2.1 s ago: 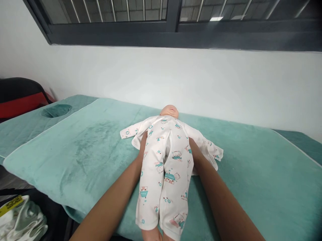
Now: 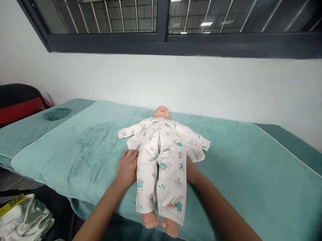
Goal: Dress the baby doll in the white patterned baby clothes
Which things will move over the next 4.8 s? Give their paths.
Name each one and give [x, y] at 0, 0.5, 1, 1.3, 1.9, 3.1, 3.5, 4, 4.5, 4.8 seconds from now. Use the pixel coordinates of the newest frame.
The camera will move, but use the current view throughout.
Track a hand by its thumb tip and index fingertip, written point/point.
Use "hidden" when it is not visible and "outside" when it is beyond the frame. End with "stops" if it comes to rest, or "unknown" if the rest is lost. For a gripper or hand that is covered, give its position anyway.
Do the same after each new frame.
white patterned baby shirt: [167, 123] [163, 124] [162, 129] [161, 131] [162, 130] [159, 131] [158, 132] stops
left hand: [141, 161]/[143, 162] [132, 143]/[129, 140] [147, 151]/[154, 152] [156, 154]/[160, 155] [158, 122]/[163, 120] [162, 114]/[162, 117] [162, 114]/[161, 117] [162, 114]/[161, 118] [160, 115]/[163, 116] [160, 114]/[163, 115]
right hand: [169, 161]/[167, 147] [192, 152]/[189, 146] [192, 151]/[195, 151] [195, 136]/[197, 141] [163, 118]/[168, 124] [166, 114]/[164, 117] [164, 116]/[162, 117] [163, 116]/[160, 118] [162, 119]/[162, 120] [162, 120]/[162, 116]

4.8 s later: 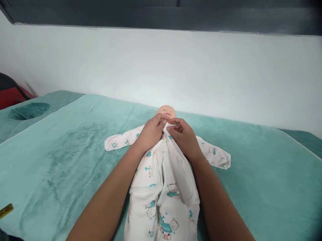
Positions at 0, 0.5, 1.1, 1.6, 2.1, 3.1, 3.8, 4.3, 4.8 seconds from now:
left hand: [166, 120]/[171, 121] [166, 120]/[169, 120] [167, 122]/[168, 122] [163, 126]/[169, 125] [164, 131]/[163, 136] [167, 134]/[166, 136] stops
right hand: [169, 128]/[169, 122] [170, 130]/[169, 122] [170, 127]/[170, 124] [171, 127]/[171, 123] [164, 146]/[180, 150] [170, 133]/[174, 144] [169, 132]/[177, 144] [170, 134]/[171, 142] [165, 142]/[168, 137]

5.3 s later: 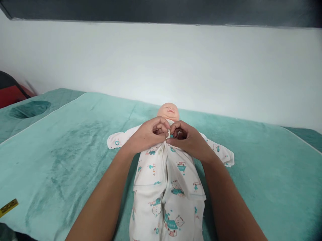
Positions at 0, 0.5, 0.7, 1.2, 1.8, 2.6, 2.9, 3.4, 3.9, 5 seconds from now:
left hand: [166, 137]/[169, 131] [164, 137]/[169, 133] [165, 138]/[169, 132] [167, 136]/[168, 130] [165, 144]/[163, 146] [164, 155]/[159, 156] [165, 155]/[161, 157] [168, 153]/[163, 157] [169, 155]/[162, 158] [159, 154]/[159, 156]
right hand: [168, 141]/[172, 135] [168, 140]/[172, 135] [168, 140]/[173, 135] [171, 135]/[173, 134] [170, 137]/[185, 149] [168, 151]/[176, 163] [168, 152]/[173, 161] [171, 155]/[170, 157] [162, 160]/[173, 154] [167, 152]/[171, 152]

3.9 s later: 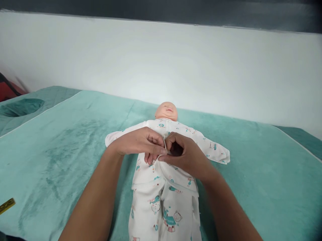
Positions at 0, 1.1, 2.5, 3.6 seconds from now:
white patterned baby shirt: [166, 151] [165, 151] [170, 162] [170, 162]
white patterned baby pants: [165, 214] [165, 214] [164, 224] [161, 208]
left hand: [168, 153]/[162, 156] [159, 152]/[159, 154] [153, 228]/[156, 221] outside
right hand: [161, 158]/[172, 152] [166, 150]/[170, 150] outside/[180, 236] outside

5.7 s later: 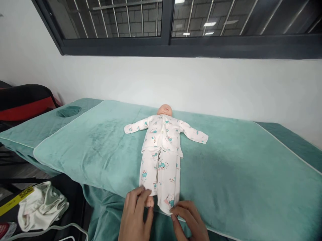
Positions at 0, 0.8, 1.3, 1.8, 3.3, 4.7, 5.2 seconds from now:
baby doll: [163, 143] [163, 143] [165, 137] [168, 129] [168, 133] stops
white patterned baby shirt: [164, 133] [164, 133] [166, 126] [168, 119] stops
white patterned baby pants: [160, 175] [167, 157] stops
left hand: [148, 203]/[151, 190] [138, 178]/[139, 175] [157, 128]/[156, 126] [156, 121]/[156, 121] [141, 125]/[139, 118] unknown
right hand: [176, 214]/[172, 216] [190, 163]/[187, 165] [179, 125]/[175, 131] unknown

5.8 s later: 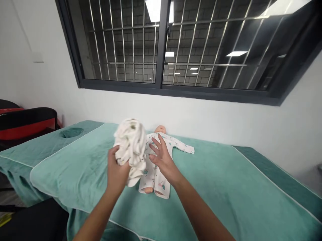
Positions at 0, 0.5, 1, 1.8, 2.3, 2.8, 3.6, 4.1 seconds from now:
bundle of cream and green baby clothes: [131, 149] [199, 159] [213, 175] stops
left hand: [130, 158]/[118, 147] [158, 152]/[160, 144] [156, 134]/[160, 131] [157, 134]/[162, 132] [156, 139]/[160, 137] [155, 139]/[161, 137] [156, 140]/[160, 139] [159, 142]/[160, 143]
right hand: [151, 155]/[159, 134] [199, 148]/[200, 139] [201, 155]/[210, 150] [164, 132]/[165, 136] [159, 139]/[162, 142] [162, 140]/[164, 142] [163, 138]/[165, 142] [160, 145]/[163, 147]

